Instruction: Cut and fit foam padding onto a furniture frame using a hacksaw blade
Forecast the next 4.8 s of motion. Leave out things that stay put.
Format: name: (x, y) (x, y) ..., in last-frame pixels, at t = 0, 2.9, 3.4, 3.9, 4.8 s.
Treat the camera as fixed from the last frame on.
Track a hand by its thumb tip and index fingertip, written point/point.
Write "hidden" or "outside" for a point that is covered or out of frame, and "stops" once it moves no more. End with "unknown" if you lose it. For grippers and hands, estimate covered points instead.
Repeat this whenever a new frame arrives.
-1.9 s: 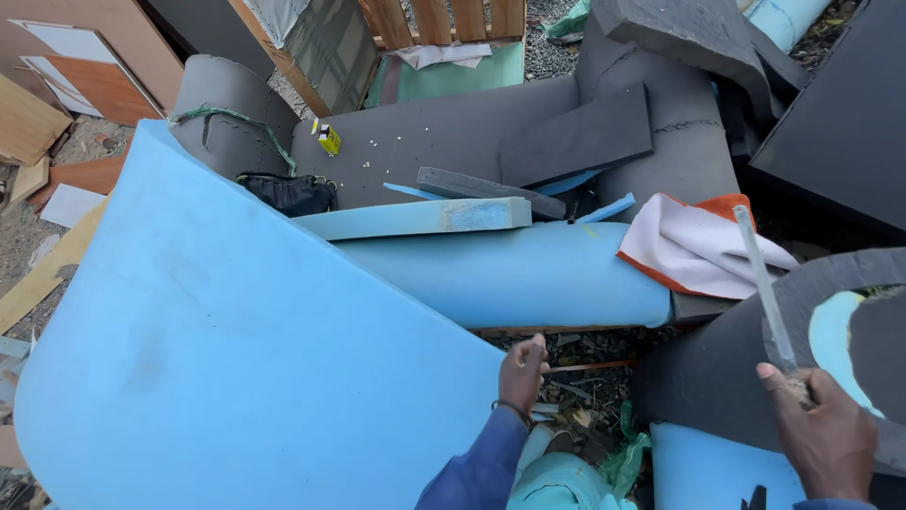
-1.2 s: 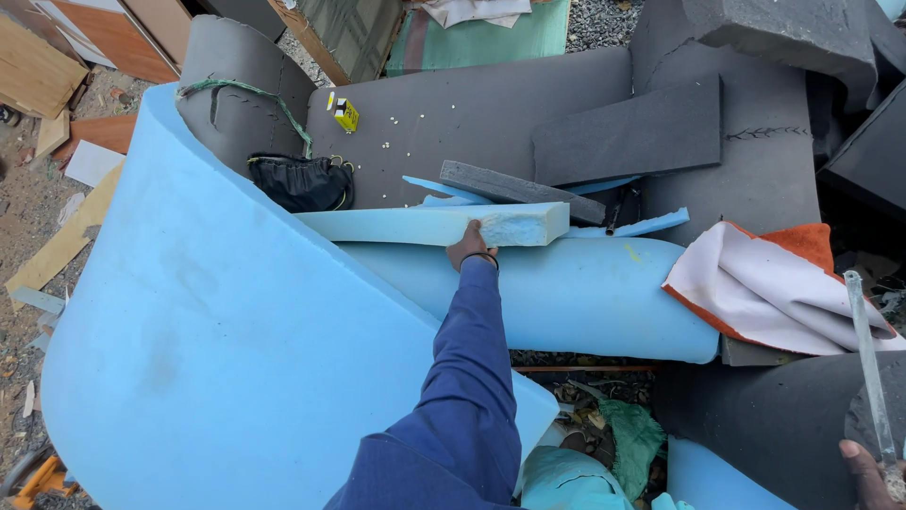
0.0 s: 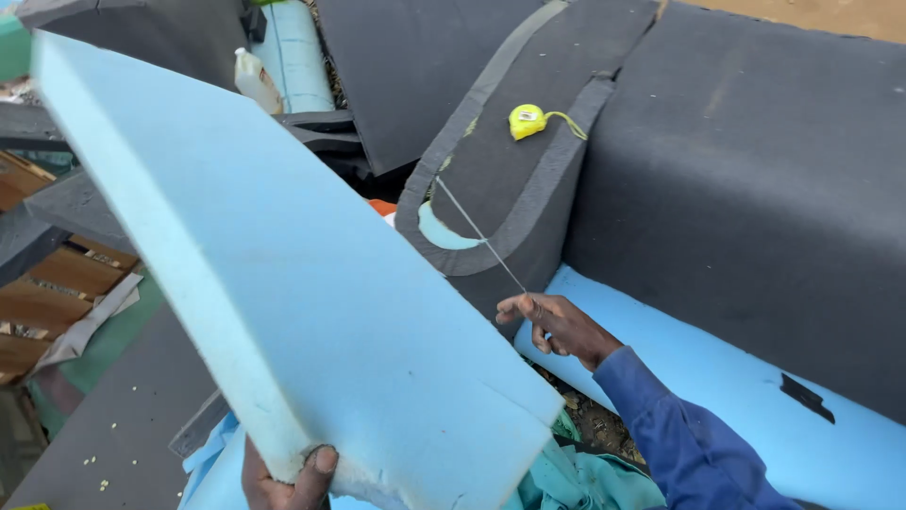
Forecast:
hacksaw blade: (495, 255) hidden hidden hidden outside
long light-blue foam slab: (304, 290) hidden hidden hidden outside
left hand: (331, 441)/(282, 388) outside outside unknown

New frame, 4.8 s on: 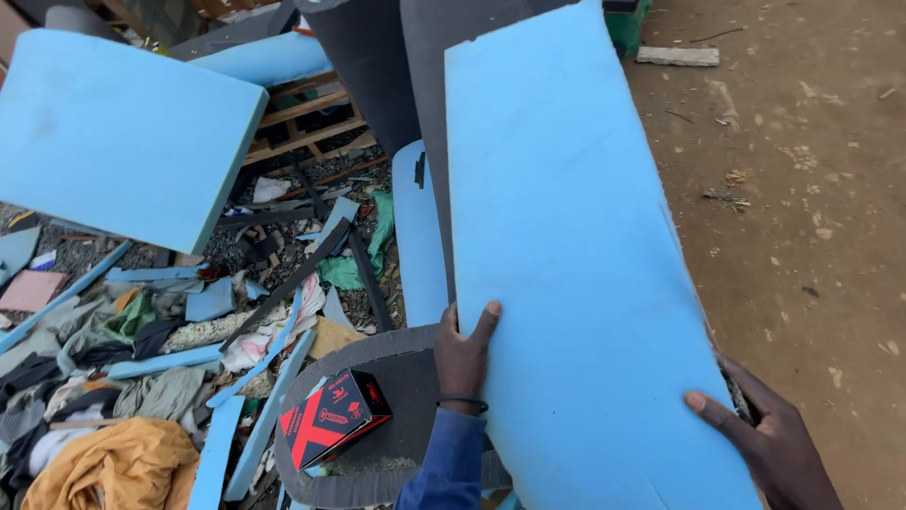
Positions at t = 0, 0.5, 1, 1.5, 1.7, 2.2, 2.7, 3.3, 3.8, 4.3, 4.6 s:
hacksaw blade: (719, 361) (650, 207) (646, 183) (632, 56) (610, 35) (577, 6) (603, 36) (583, 19) (581, 27) (599, 49) (621, 79)
long light-blue foam slab: (573, 269) (555, 179) (540, 163) (544, 105) (546, 99) (545, 91) (549, 91) (547, 106) stops
left hand: (493, 306)/(478, 293) (496, 202)/(465, 210) (483, 205)/(452, 216) (571, 105)/(522, 84) (571, 107)/(526, 82) (572, 108)/(530, 80) (579, 100)/(533, 76) (580, 111)/(529, 89) stops
right hand: (690, 390)/(702, 352) (644, 254)/(662, 258) (671, 207)/(652, 221) (643, 66)/(631, 58) (622, 51)/(612, 38) (589, 24)/(580, 9) (612, 40)/(597, 25) (594, 37)/(583, 21) (589, 42)/(579, 24) (604, 50)/(593, 37) (626, 73)/(609, 63)

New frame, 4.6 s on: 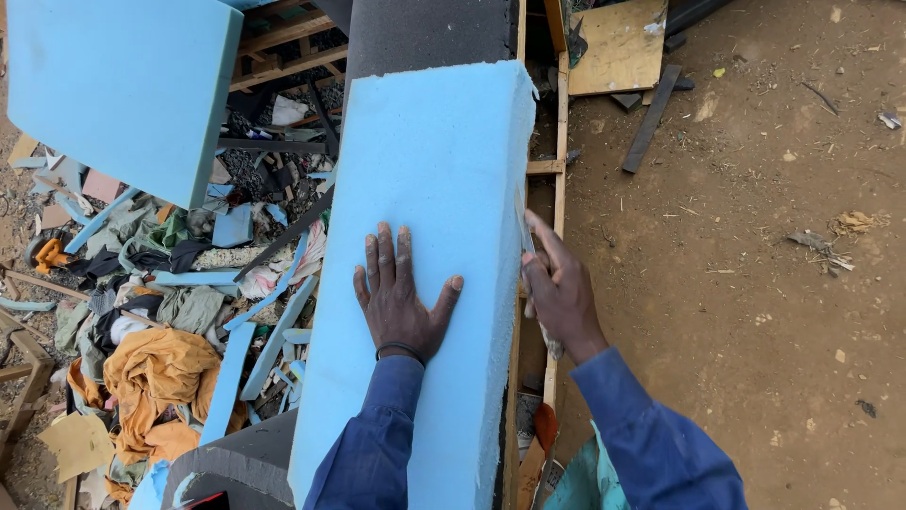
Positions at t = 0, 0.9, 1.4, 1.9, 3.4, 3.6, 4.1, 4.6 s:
hacksaw blade: (529, 255) (528, 265) (521, 379) (517, 463) outside outside outside outside
long light-blue foam slab: (420, 262) (423, 280) (420, 293) (421, 301) (405, 437) (402, 443) (398, 458) (395, 470)
left hand: (464, 277)/(405, 230) (465, 274)/(407, 229) (463, 270)/(406, 227) (459, 269)/(406, 224) outside/(409, 473) outside/(410, 471) outside/(410, 472) outside/(407, 470)
right hand: (531, 255)/(529, 212) (524, 274)/(524, 230) (521, 386)/(522, 334) (518, 470)/(515, 412) outside/(501, 488) outside outside outside

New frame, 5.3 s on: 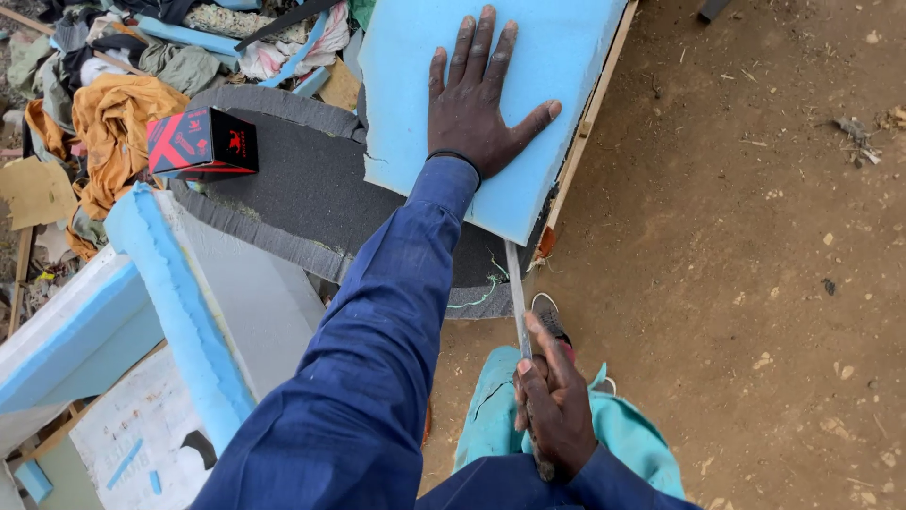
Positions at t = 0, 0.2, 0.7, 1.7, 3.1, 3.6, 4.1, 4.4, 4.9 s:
hacksaw blade: (524, 343) (512, 410) (823, 314) (872, 117) (755, 108) outside outside outside outside
long light-blue foam slab: (495, 57) outside outside outside outside outside outside outside outside
left hand: (556, 105)/(512, 23) (554, 100)/(513, 16) (406, 113)/(346, 131) outside (518, 59)/(480, 28) outside outside outside outside
right hand: (524, 367)/(524, 317) (542, 448)/(522, 399) (804, 362)/(835, 298) (875, 148)/(871, 86) (755, 131)/(767, 80) outside outside outside outside

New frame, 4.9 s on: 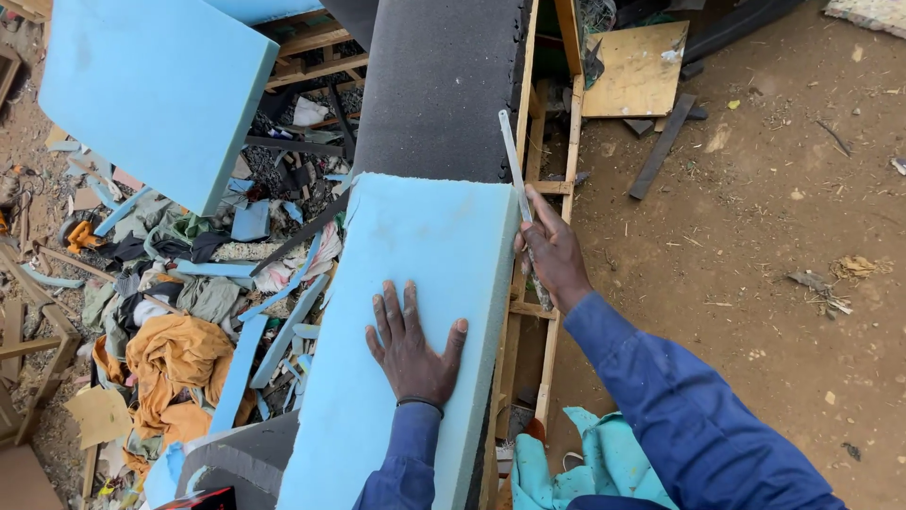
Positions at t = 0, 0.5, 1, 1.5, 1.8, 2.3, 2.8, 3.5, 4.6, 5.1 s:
hacksaw blade: (522, 203) (524, 229) (525, 279) (517, 268) (513, 336) (515, 261) (494, 367) (490, 306) (506, 333) (486, 299)
long light-blue foam slab: (411, 347) (407, 339) (409, 344) (413, 358) (414, 359) (418, 355) (410, 367) (403, 334) (410, 372) (407, 367)
left hand: (467, 319)/(411, 285) (468, 318)/(410, 283) (467, 318)/(410, 285) (468, 319)/(412, 287) (467, 316)/(413, 283) (464, 319)/(410, 288) (462, 320)/(408, 289) (459, 357)/(418, 311) (473, 366)/(424, 319) (470, 357)/(424, 313)
right hand: (527, 223)/(532, 188) (527, 249)/(527, 211) (528, 298)/(525, 258) (516, 288)/(519, 245) (513, 353)/(516, 307) (513, 283)/(514, 242) (491, 382)/(495, 335) (489, 308)/(482, 266) (507, 343)/(494, 306) (487, 307)/(481, 270)

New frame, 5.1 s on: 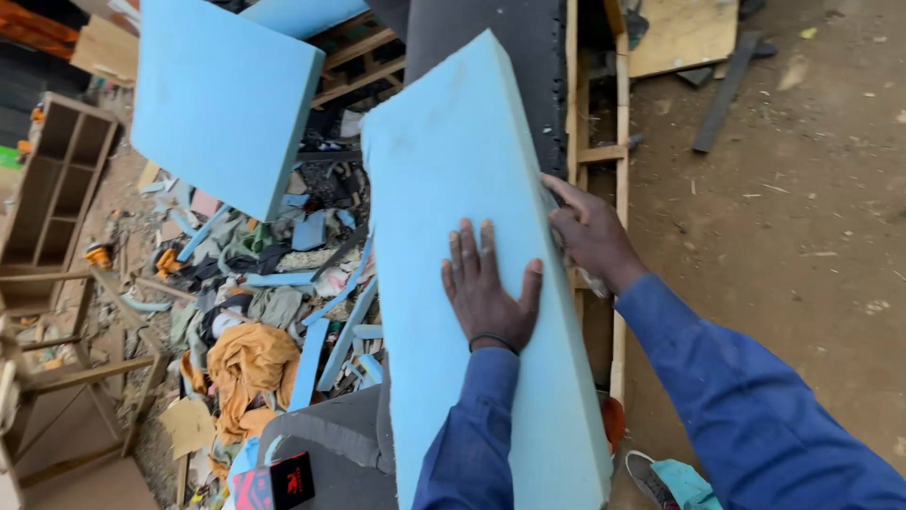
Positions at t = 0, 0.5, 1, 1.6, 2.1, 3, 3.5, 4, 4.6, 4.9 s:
hacksaw blade: (553, 207) (587, 284) (602, 309) (602, 323) (604, 324) (631, 403) (608, 391) (636, 479) outside outside
long light-blue foam slab: (474, 283) (480, 276) (485, 281) (484, 280) (486, 306) (480, 314) (480, 333) (464, 343) (477, 375) (480, 384)
left hand: (542, 266)/(487, 224) (541, 261)/(488, 222) (542, 258)/(489, 221) (543, 256)/(491, 221) (564, 407)/(498, 351) (563, 421)/(496, 367) (563, 424)/(495, 372) (559, 431)/(489, 373) (560, 419)/(491, 368) (562, 416)/(494, 367)
right hand: (555, 213)/(544, 178) (595, 290)/(576, 250) (608, 314)/(588, 274) (607, 334)/(588, 289) (608, 337)/(590, 291) (641, 426)/(611, 367) (614, 409)/(590, 352) (638, 493)/(623, 432) outside/(630, 502) outside/(615, 496)

